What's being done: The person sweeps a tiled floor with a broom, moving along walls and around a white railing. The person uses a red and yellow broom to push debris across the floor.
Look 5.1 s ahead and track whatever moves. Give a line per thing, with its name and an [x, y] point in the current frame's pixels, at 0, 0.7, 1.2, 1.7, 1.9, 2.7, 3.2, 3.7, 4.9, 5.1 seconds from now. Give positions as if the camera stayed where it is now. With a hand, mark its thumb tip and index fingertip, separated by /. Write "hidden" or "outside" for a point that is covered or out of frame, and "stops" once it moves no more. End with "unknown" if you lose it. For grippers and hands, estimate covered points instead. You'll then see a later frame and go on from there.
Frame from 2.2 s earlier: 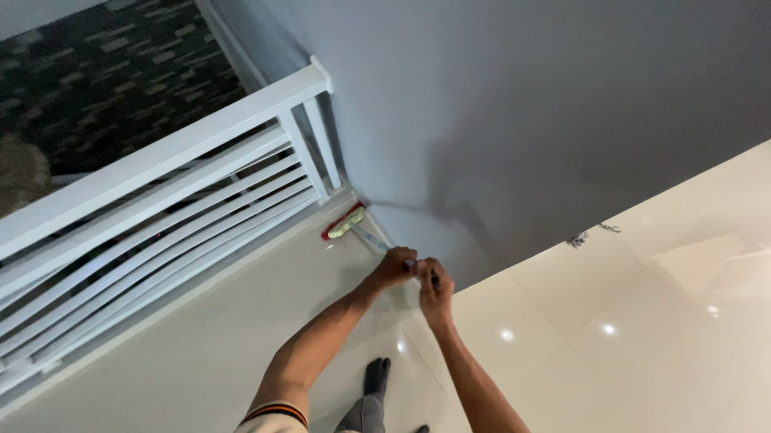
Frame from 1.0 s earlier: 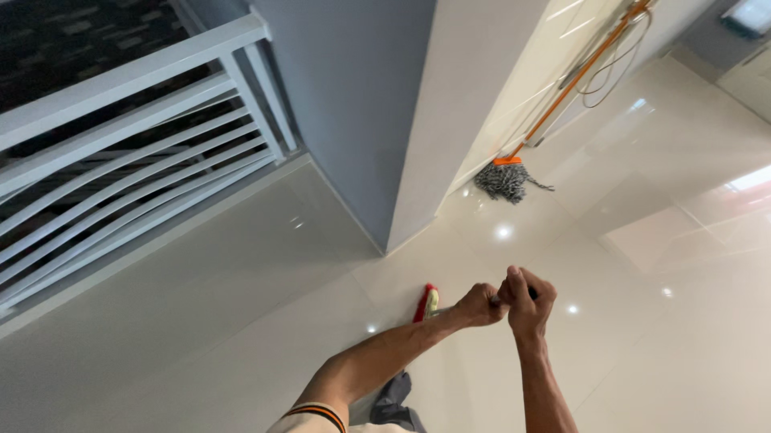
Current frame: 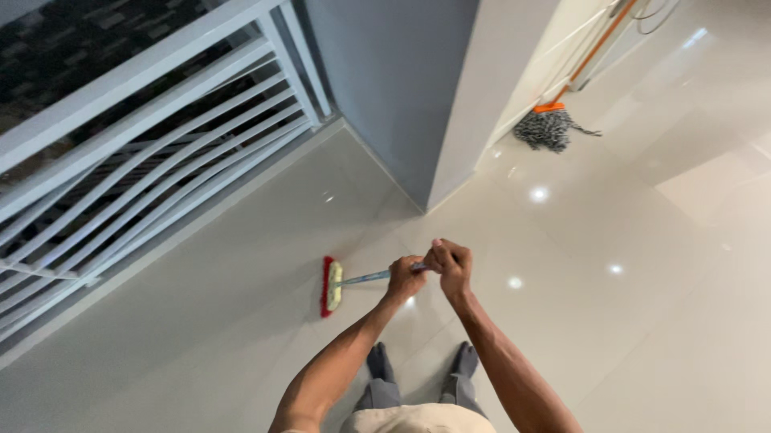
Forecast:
red and yellow broom with blue handle: [351, 281] [525, 280] [416, 375] [454, 412] [524, 393] outside outside outside outside outside
left hand: [428, 264]/[429, 266] [571, 270]/[561, 278] [484, 318]/[478, 324] [517, 347]/[510, 355] [601, 350]/[594, 353] [583, 414]/[569, 416] outside outside outside outside
right hand: [439, 241]/[441, 264] [606, 240]/[610, 269] [503, 297]/[517, 319] [533, 332]/[546, 354] [638, 340]/[641, 366] [613, 406]/outside outside [676, 422]/outside outside outside

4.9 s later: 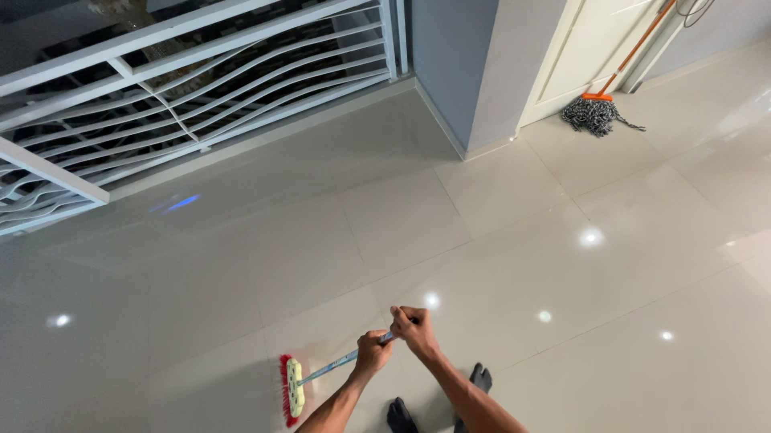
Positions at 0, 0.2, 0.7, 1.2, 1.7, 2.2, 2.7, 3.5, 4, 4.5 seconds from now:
red and yellow broom with blue handle: [314, 375] [336, 373] [457, 336] [461, 336] [322, 368] [395, 382] outside outside outside outside
left hand: [395, 336]/[388, 343] [407, 336]/[402, 339] [524, 337]/[513, 344] [516, 329]/[507, 333] [405, 342]/[395, 349] [470, 356]/[457, 365] [605, 432]/outside [444, 406]/[438, 413] outside outside
right hand: [395, 306]/[404, 328] [404, 310]/[409, 332] [534, 305]/[532, 333] [529, 292]/[530, 326] [414, 317]/[420, 341] [480, 330]/[478, 354] [622, 403]/outside [457, 390]/[464, 418] outside outside

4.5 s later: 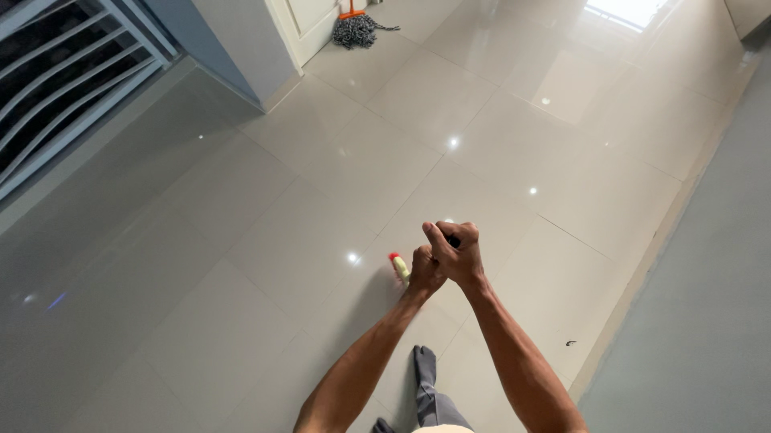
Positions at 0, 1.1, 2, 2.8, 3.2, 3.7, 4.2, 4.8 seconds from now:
red and yellow broom with blue handle: [405, 275] [397, 367] [342, 375] outside [395, 407] outside outside [436, 420]
left hand: [455, 252]/[444, 265] [457, 309]/[451, 318] [402, 322]/[399, 330] [406, 360]/[402, 366] [479, 351]/[468, 365] [409, 358]/[405, 371] [393, 390]/[388, 407] [492, 354]/[485, 370]
right hand: [428, 222]/[445, 251] [452, 282]/[458, 308] [384, 292]/[392, 324] [391, 334]/[397, 357] [451, 335]/[464, 369] [367, 351]/[386, 383] [373, 373]/[386, 397] [465, 346]/[484, 378]

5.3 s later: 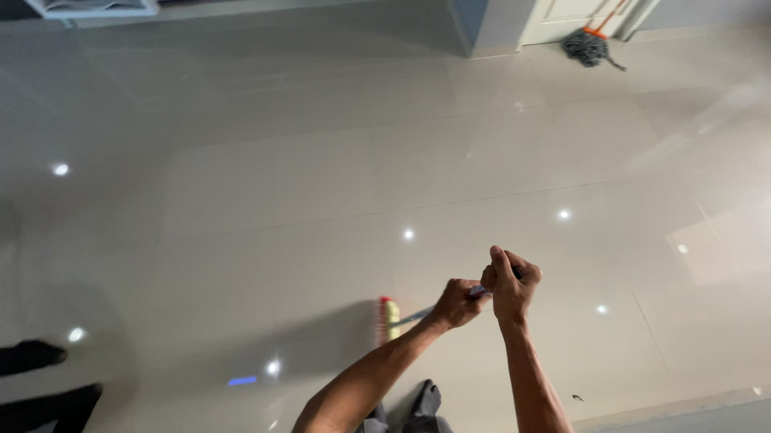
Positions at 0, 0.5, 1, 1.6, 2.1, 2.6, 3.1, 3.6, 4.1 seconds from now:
red and yellow broom with blue handle: [402, 321] [317, 318] [430, 312] [385, 315] [324, 307] [382, 309] [465, 328] [372, 300] [331, 289]
left hand: [486, 294]/[474, 304] [397, 304]/[390, 307] [521, 290]/[508, 300] [495, 279]/[482, 293] [396, 284]/[392, 291] [471, 279]/[463, 290] [547, 311]/[530, 321] [465, 266]/[453, 277] [405, 277]/[399, 284]
right hand: [496, 249]/[500, 281] [412, 273]/[413, 294] [533, 250]/[529, 277] [522, 235]/[529, 263] [406, 254]/[409, 277] [476, 243]/[476, 266] [551, 267]/[552, 295] [468, 223]/[475, 252] [412, 245]/[416, 268]

